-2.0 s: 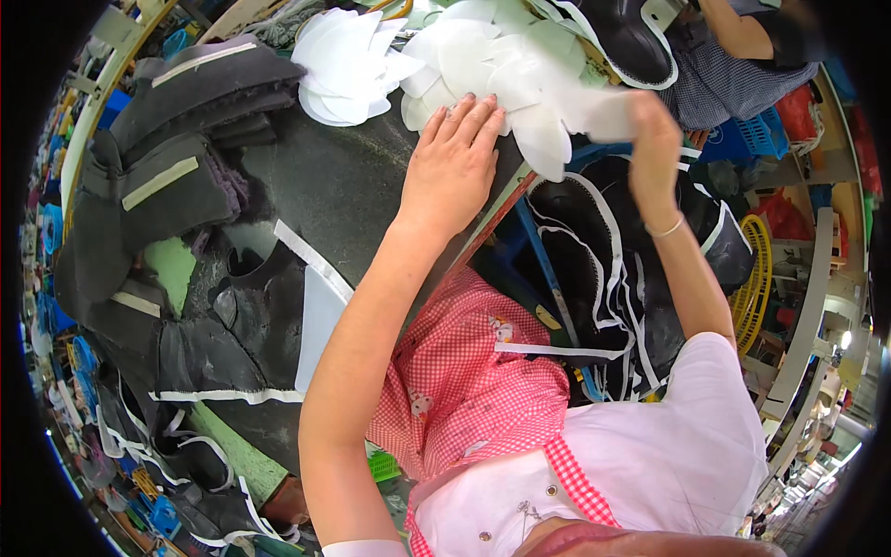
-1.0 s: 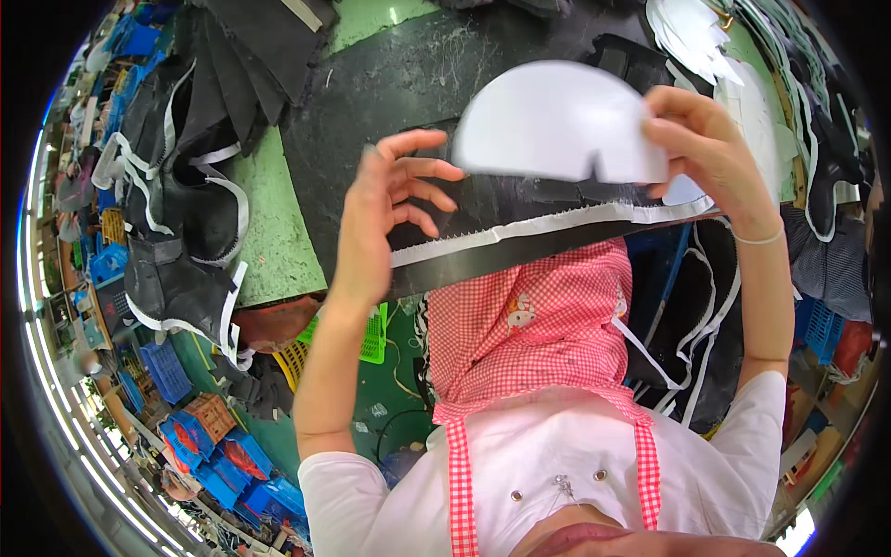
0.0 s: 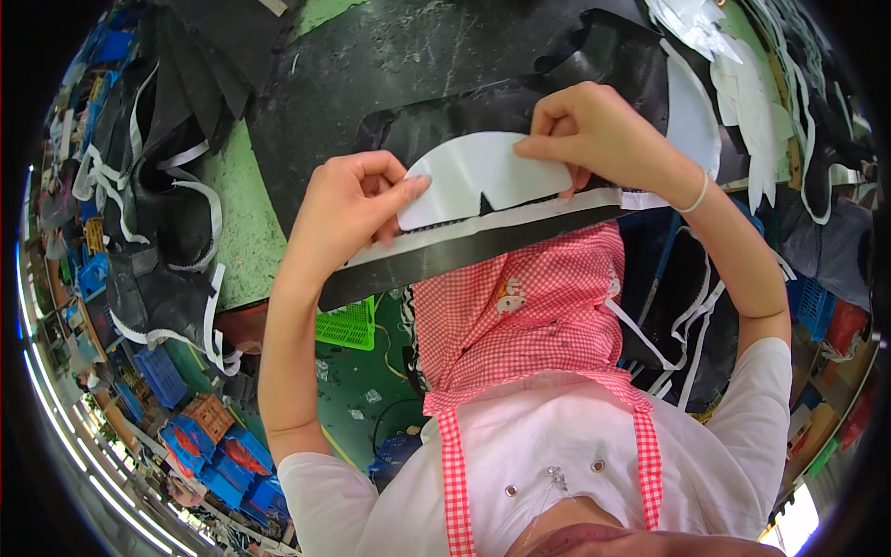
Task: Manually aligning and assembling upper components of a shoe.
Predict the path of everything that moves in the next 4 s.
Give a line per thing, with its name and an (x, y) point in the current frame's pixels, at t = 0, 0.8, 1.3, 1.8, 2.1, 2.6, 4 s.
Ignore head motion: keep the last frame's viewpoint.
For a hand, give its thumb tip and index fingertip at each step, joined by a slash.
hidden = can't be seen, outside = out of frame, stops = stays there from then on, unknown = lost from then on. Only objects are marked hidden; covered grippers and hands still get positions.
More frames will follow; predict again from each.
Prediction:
black leather boot upper with white trim: (522, 114) (542, 176) (472, 242) (463, 187) (436, 201) (471, 68) (493, 166)
left hand: (428, 183)/(411, 196) (455, 179)/(449, 154) (443, 247)/(435, 220) (462, 188)/(426, 148) (449, 177)/(419, 147) unknown
right hand: (525, 150)/(547, 153) (500, 188)/(493, 161) (528, 272)/(486, 201) (499, 127)/(532, 78) (511, 212)/(524, 168) (574, 68)/(558, 53) outside

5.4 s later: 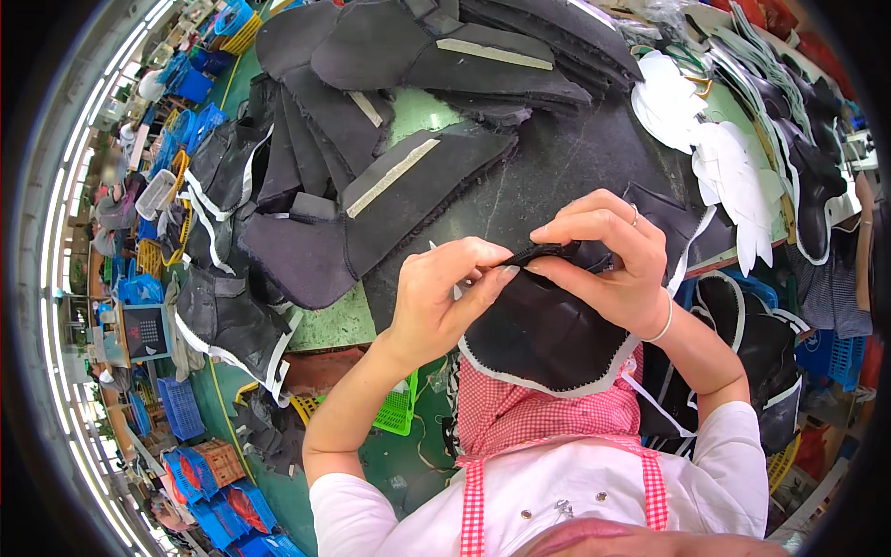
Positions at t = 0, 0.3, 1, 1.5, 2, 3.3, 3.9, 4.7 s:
black leather boot upper with white trim: (557, 320) (543, 323) (577, 350) (558, 350) (559, 333) (561, 381) (548, 391) (559, 405)
black fur boot lining: (376, 209) (376, 209) (372, 217) (533, 157) (539, 149) (548, 223) (531, 326) (531, 351)
left hand: (508, 274)/(506, 255) (462, 246)/(466, 239) (304, 212)/(294, 217) (441, 269)/(453, 241) (419, 257)/(470, 236) (490, 348)/(469, 317) (468, 353)/(428, 346) (493, 384)/(489, 320)
right hand: (538, 265)/(545, 233) (538, 262)/(540, 243) (546, 313)/(543, 292) (484, 270)/(491, 244) (504, 256)/(507, 237) (535, 330)/(566, 305) (585, 352)/(605, 319) (575, 367)/(612, 342)

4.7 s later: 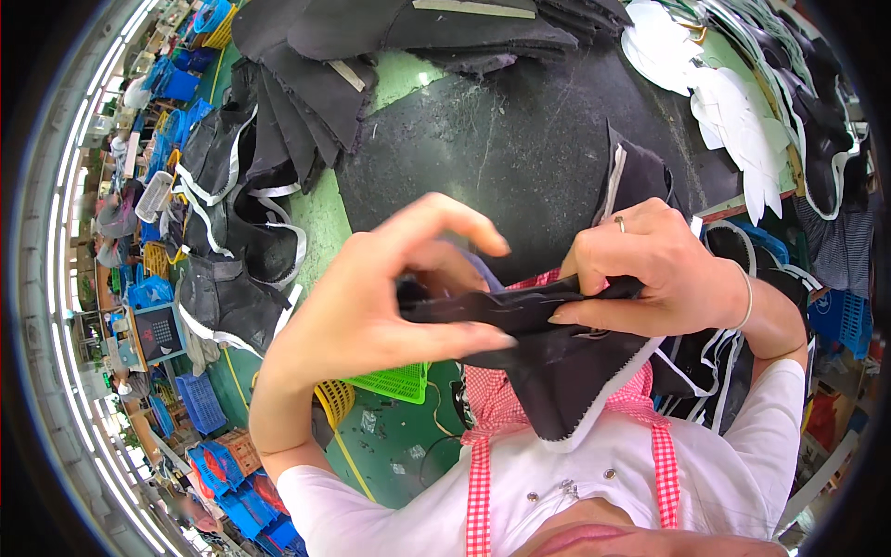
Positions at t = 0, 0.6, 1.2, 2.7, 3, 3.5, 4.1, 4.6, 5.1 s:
black leather boot upper with white trim: (564, 362) (552, 362) (556, 363) (599, 313) (604, 300) outside (443, 246) (443, 246) (468, 236)
black fur boot lining: (522, 299) (527, 305) (566, 297) (498, 209) (498, 189) (478, 40) (419, 197) (428, 207) (455, 179)
left hand: (486, 339)/(476, 269) (474, 344)/(495, 301) (528, 321)/(503, 299) (553, 283)/(556, 260) (559, 249)/(543, 234) outside (288, 197)/(315, 168) (413, 182)/(397, 135) (432, 140)/(419, 124)
right hand: (575, 317)/(614, 288) (615, 301)/(640, 263) (602, 308)/(631, 277) (619, 243)/(659, 225) (601, 228)/(612, 200) (553, 32)/outside (586, 94)/(582, 70) (556, 225)/(481, 208) (543, 191)/(525, 153)

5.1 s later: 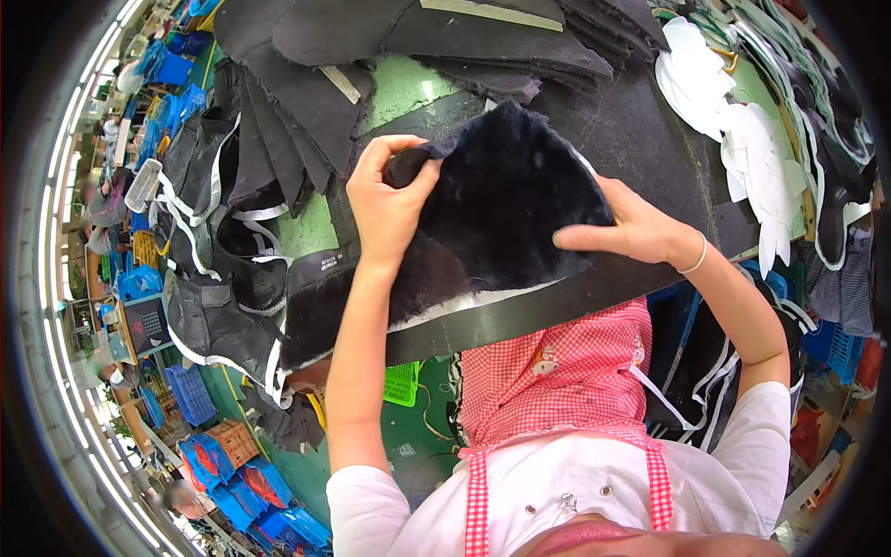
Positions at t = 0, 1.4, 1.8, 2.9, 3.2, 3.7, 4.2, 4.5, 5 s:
black leather boot upper with white trim: (480, 297) (458, 253) (558, 286) (560, 335) (575, 343) (569, 353) stops
black fur boot lining: (466, 223) (438, 211) hidden hidden hidden hidden hidden hidden hidden
pale white toe puff piece: hidden hidden hidden hidden hidden (682, 75) (689, 191) (674, 207) (674, 152)
black leather boot upper with white trim: (202, 164) (202, 164) (202, 164) (202, 164) (202, 164) (202, 164) (202, 164) (190, 188) (377, 187)
left hand: (441, 166)/(427, 147) (387, 265)/(443, 223) (412, 322)/(422, 280) (541, 345)/(531, 325) (583, 348)/(605, 325) (681, 127)/(670, 58) (549, 119)/(571, 92) (222, 161)/(208, 154) (478, 258)/(482, 222)
right hand: (561, 244)/(543, 190) (530, 242)/(512, 213) (771, 230)/(689, 235) (638, 416)/(632, 429) (733, 199)/(720, 198) (701, 58)/(711, 48) (706, 155)/(691, 139) (668, 185)/(658, 178) (676, 176)/(660, 164)

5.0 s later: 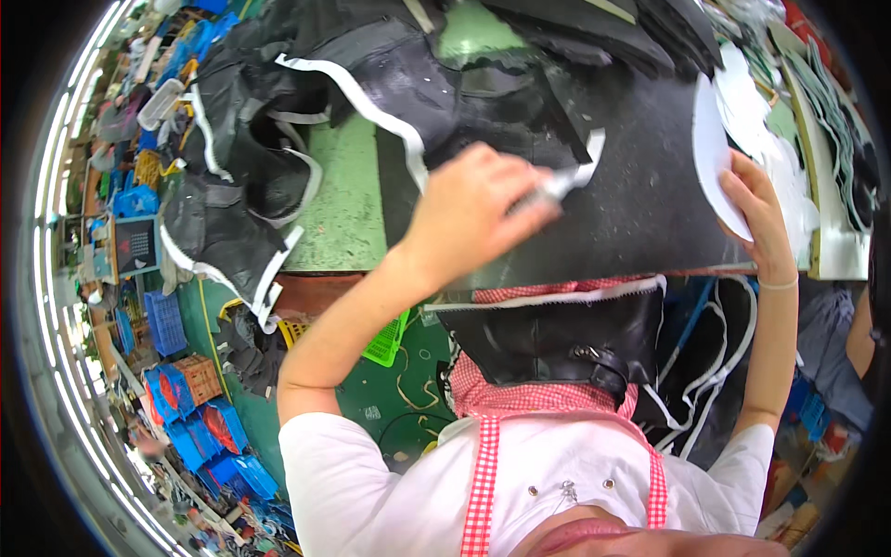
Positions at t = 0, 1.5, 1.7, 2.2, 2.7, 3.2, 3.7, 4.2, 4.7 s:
pale white toe puff piece: (714, 153) (618, 213) stops
black leather boot upper with white trim: (445, 104) (541, 141) (541, 141) (541, 141) (541, 141) (541, 141) (507, 118) (580, 189) (580, 189)
white notched heel stiffener: hidden hidden hidden (775, 234) (776, 234) (766, 228) (820, 271) (716, 249) (576, 201)
left hand: (524, 199)/(537, 164) (651, 289)/(676, 234) (739, 262)/(761, 230) (751, 232)/(768, 205) (751, 231)/(770, 204) (747, 229)/(762, 200) (583, 188)/(630, 194) (636, 267)/(647, 229) (531, 174)/(518, 189)
right hand: (714, 172)/(699, 162) (791, 226)/(791, 214) (787, 229)/(796, 205) (780, 231)/(789, 211) (776, 229)/(781, 210) (786, 226)/(789, 215) (855, 264)/(847, 233) (728, 237)/(738, 204) (628, 199)/(634, 213)

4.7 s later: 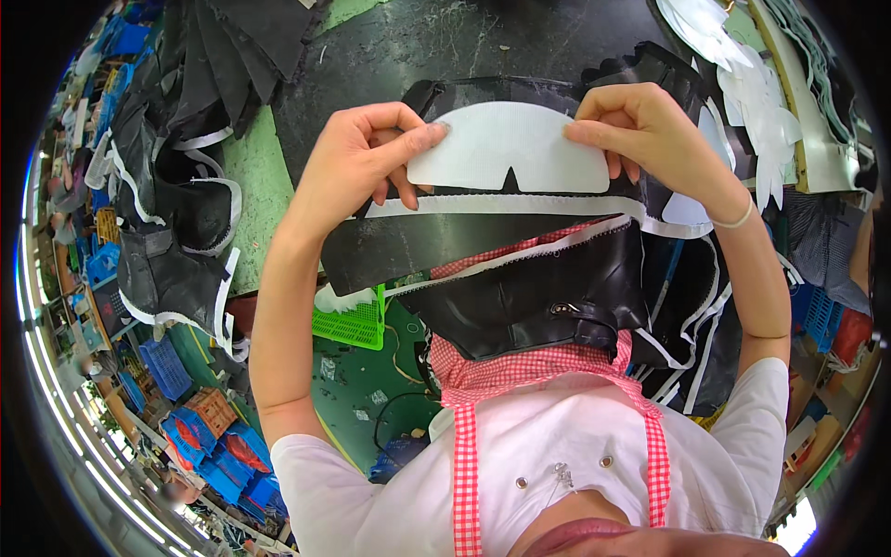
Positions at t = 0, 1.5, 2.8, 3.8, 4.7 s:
black leather boot upper with white trim: (522, 95) (518, 15) (501, 170) (517, 254) (592, 264)
black fur boot lining: hidden hidden outside (333, 75) (328, 93)
left hand: (444, 128)/(435, 149) (275, 56)/outside outside (457, 160)/(459, 137) (256, 47)/(255, 45)
right hand: (572, 131)/(584, 146) (644, 157)/(598, 18) outside (519, 169)/(536, 136) (549, 216)/(554, 195)

